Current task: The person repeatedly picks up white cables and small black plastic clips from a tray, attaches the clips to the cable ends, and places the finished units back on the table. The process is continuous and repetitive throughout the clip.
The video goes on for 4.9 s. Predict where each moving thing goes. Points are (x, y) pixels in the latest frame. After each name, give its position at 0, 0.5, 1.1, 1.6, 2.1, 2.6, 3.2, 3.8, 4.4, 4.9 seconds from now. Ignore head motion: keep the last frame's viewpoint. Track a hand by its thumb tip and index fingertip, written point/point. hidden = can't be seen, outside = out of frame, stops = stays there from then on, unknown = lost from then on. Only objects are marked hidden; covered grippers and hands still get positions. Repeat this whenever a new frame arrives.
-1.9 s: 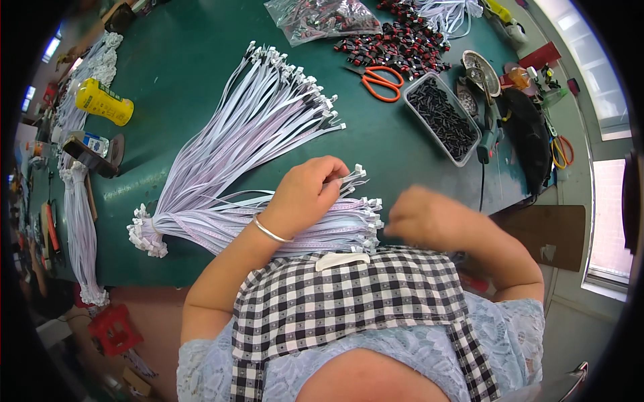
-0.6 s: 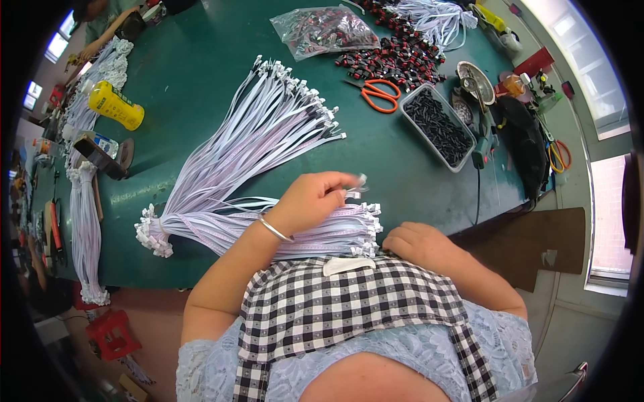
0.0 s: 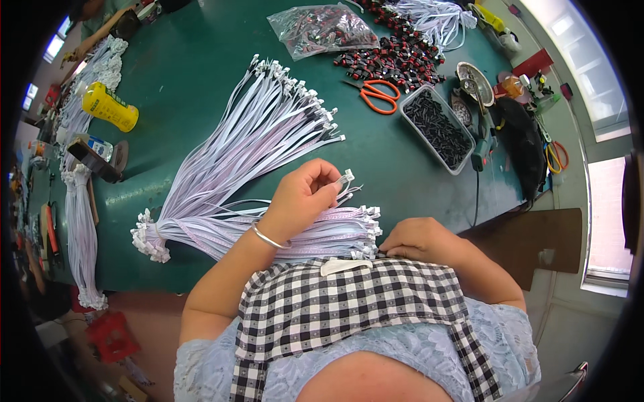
white ribbon cable: (254, 210) (253, 210) (254, 211) (254, 211) (254, 211) (254, 210) (254, 210) (255, 210) (263, 154) hidden
white ribbon cable: hidden hidden hidden hidden hidden hidden hidden hidden (285, 198) (261, 210)
small black plastic clip: hidden (381, 185) (356, 177) (353, 180) (351, 181) (353, 181) (350, 183) hidden hidden hidden
left hand: (339, 187)/(340, 181) (346, 191)/(343, 186) (343, 189)/(339, 189) (344, 191)/(341, 189) (346, 192)/(343, 190) (347, 192)/(342, 189) (346, 192)/(343, 189) (335, 205)/(338, 175) (309, 136)/(309, 122) (314, 194)/(313, 180)
right hand: (393, 255)/(384, 248) (385, 191)/(381, 180) (362, 175)/(357, 169) (358, 182)/(353, 174) (361, 185)/(356, 177) (360, 183)/(355, 178) (360, 183)/(355, 179) (355, 192)/(347, 181) (433, 135)/(431, 125) (436, 134)/(436, 128)

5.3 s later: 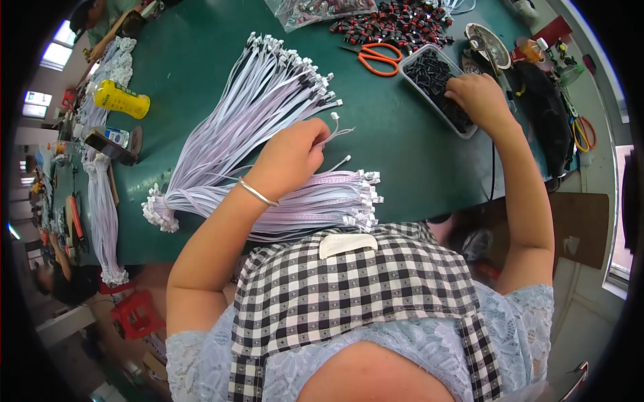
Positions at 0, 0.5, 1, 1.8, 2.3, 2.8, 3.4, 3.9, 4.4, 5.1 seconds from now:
white ribbon cable: (257, 171) (255, 180) (262, 178) (266, 185) (255, 182) stops
small black plastic clip: hidden hidden hidden hidden hidden hidden hidden (367, 152) (364, 154) (360, 164)
left hand: (321, 149)/(324, 139) (353, 156)/(352, 156) (355, 162)/(351, 160) (352, 163)/(351, 161) (346, 150)/(349, 151) (346, 156)/(347, 155) (347, 156)/(346, 155) (348, 159)/(348, 159) (351, 162)/(349, 161) (353, 172)/(354, 163)
right hand: (451, 96)/(454, 91) (451, 96)/(455, 90) (365, 159)/(371, 158) (393, 130)/(397, 125) (444, 96)/(449, 91) (453, 94)/(452, 87) (409, 150)/(411, 144) (370, 151)/(370, 147) (368, 153)/(368, 135) (367, 167)/(358, 136)

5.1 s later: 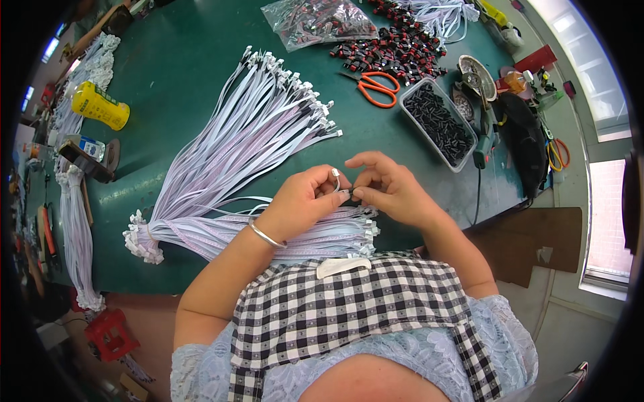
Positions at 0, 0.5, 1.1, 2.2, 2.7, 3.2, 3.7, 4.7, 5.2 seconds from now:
white ribbon cable: (252, 211) (248, 210) (250, 206) (238, 136) hidden hidden hidden hidden hidden
white ribbon cable: hidden hidden hidden (252, 151) (241, 136) (241, 127) (243, 130) (242, 139) (248, 173)
left hand: (345, 199)/(345, 190) (345, 208)/(343, 184) (342, 192)/(340, 180) (267, 137)/(279, 129) (273, 121)/(277, 117) (271, 112)/(270, 109) (273, 115)/(273, 111) (275, 124)/(276, 121) (276, 168)/(281, 157)
right hand: (358, 196)/(350, 165) (354, 191)/(346, 166) (352, 185)/(354, 183) (339, 78)/(340, 71) (312, 158)/(312, 154) (301, 149)/(301, 139) (293, 188)/(294, 150) (337, 124)/(320, 115) (345, 159)/(330, 143)

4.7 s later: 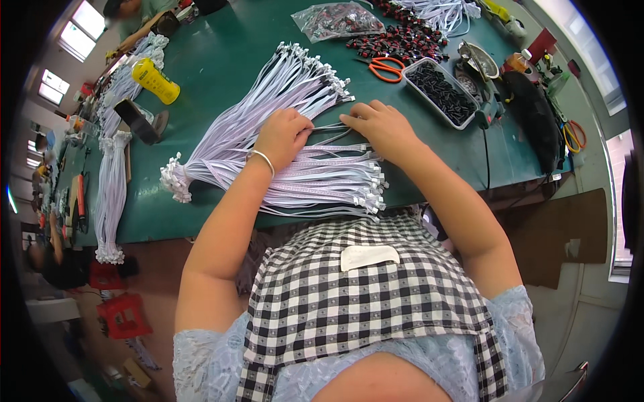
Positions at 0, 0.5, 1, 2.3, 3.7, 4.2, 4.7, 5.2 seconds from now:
white ribbon cable: (277, 141) (279, 167) (279, 182) (279, 191) (273, 192) (275, 193) stops
small black plastic clip: hidden hidden hidden hidden (394, 192) (367, 171) (380, 175) (377, 170)
left hand: (307, 130)/(308, 128) (305, 167)/(310, 156) (350, 179)/(354, 168) (358, 194)/(356, 190) (356, 177)/(361, 173) (362, 186)/(364, 184) (361, 183)/(363, 184) (361, 181)/(362, 183)
right hand: (363, 132)/(348, 124) (370, 159)/(355, 144) (370, 172)/(367, 160) (372, 173)/(377, 168) (400, 188)/(398, 179) (370, 169)/(364, 165) (383, 175)/(381, 169) (381, 173)/(380, 167)

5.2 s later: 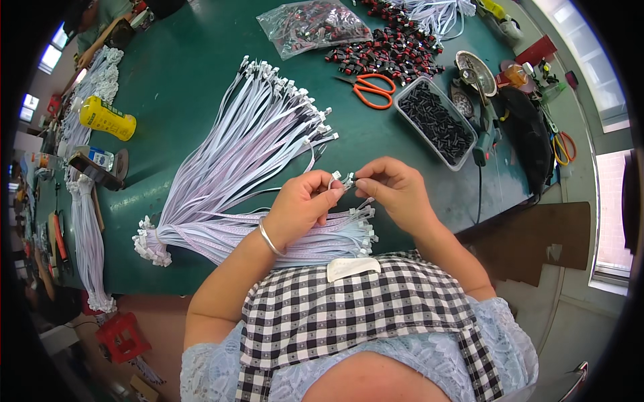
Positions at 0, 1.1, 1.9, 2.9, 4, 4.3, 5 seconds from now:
white ribbon cable: (257, 211) (254, 210) (252, 209) (247, 168) (245, 169) (235, 161) hidden
left hand: (339, 193)/(340, 193) (339, 191)/(340, 191) (334, 201)/(335, 173) (283, 150)/(283, 130) (273, 164)/(275, 158) (263, 138)/(274, 131) (274, 146)/(276, 136)
right hand: (360, 183)/(358, 176) (357, 188)/(355, 182) (348, 194)/(345, 173) (355, 137)/(353, 128) (329, 145)/(330, 141) (315, 116)/(309, 111) (333, 185)/(331, 178)

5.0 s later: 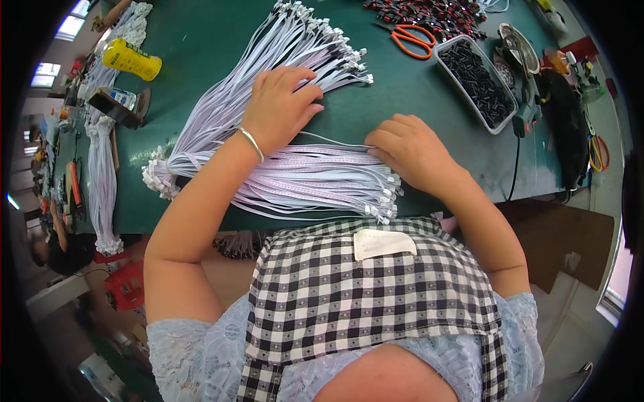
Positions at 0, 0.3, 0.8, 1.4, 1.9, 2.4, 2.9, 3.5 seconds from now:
white ribbon cable: (287, 147) (289, 147) (286, 153) (284, 161) (280, 175) (273, 174) (273, 171) (279, 172)
left hand: (313, 107)/(317, 95) (336, 116)/(342, 108) (362, 132)/(370, 114) (369, 154)/(373, 150) (379, 185)/(379, 179) (372, 178)/(374, 177) (367, 165)/(369, 164) (372, 156)/(374, 154)
right hand: (373, 153)/(372, 146) (372, 155)/(373, 150) (378, 150)/(377, 141) (479, 100)/(479, 91) (477, 121)/(474, 117) (481, 118)/(475, 112) (472, 120)/(465, 112) (470, 118)/(471, 110)

